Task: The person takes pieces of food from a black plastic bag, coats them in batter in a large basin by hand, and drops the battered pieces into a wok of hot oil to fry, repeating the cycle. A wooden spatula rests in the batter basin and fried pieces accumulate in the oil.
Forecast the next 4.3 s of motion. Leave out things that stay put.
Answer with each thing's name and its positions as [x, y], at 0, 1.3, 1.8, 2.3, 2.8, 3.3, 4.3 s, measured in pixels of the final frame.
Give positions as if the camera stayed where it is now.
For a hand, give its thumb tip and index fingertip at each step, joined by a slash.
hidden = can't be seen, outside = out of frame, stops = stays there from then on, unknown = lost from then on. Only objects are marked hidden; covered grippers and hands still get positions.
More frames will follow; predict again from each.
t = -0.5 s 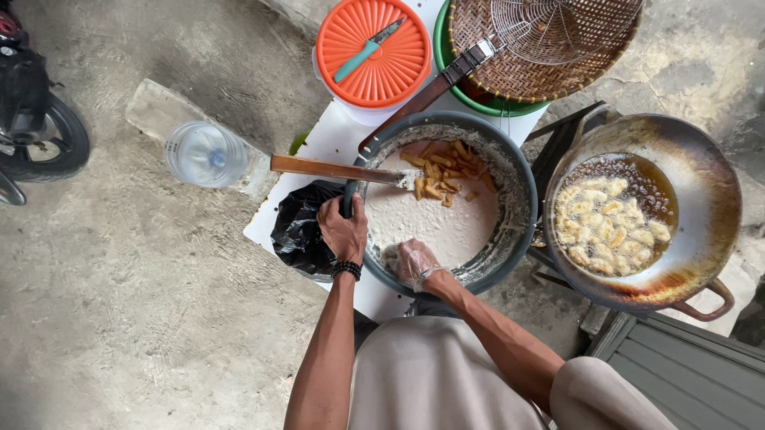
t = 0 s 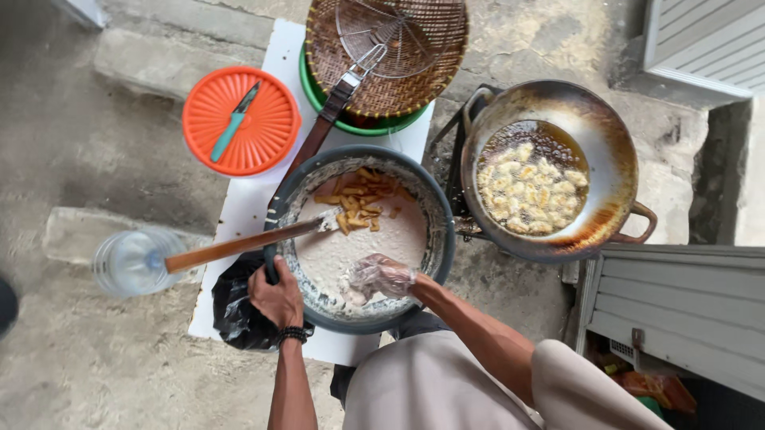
battered food piece: [356, 290] [567, 147] hidden hidden hidden hidden hidden
right hand: [356, 280]/[347, 280] [578, 130]/[565, 140] [421, 203]/[416, 199] [391, 196]/[401, 197] [332, 287]/[338, 286] [325, 300]/[330, 299] [447, 241]/[431, 237]

